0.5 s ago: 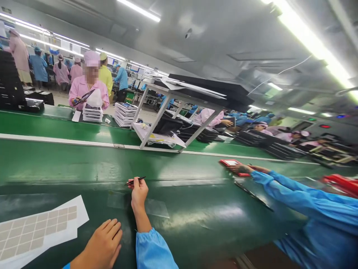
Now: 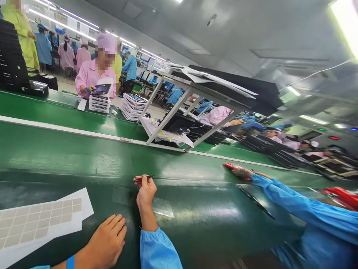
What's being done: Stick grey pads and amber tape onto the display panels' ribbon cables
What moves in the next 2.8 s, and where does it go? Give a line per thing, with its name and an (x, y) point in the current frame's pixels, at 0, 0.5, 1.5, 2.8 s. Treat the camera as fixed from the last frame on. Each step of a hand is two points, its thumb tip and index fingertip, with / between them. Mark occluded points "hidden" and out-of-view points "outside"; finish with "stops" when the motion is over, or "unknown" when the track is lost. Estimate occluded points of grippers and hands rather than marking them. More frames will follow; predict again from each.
black tweezers: (144, 179) (145, 178) (142, 176) (122, 191)
left hand: (124, 242)/(128, 229) (124, 241)/(128, 228) (123, 236)/(128, 225) (126, 241)/(119, 220)
right hand: (144, 175)/(141, 174) (145, 174)/(141, 174) (143, 171)/(140, 172) (118, 190)/(122, 190)

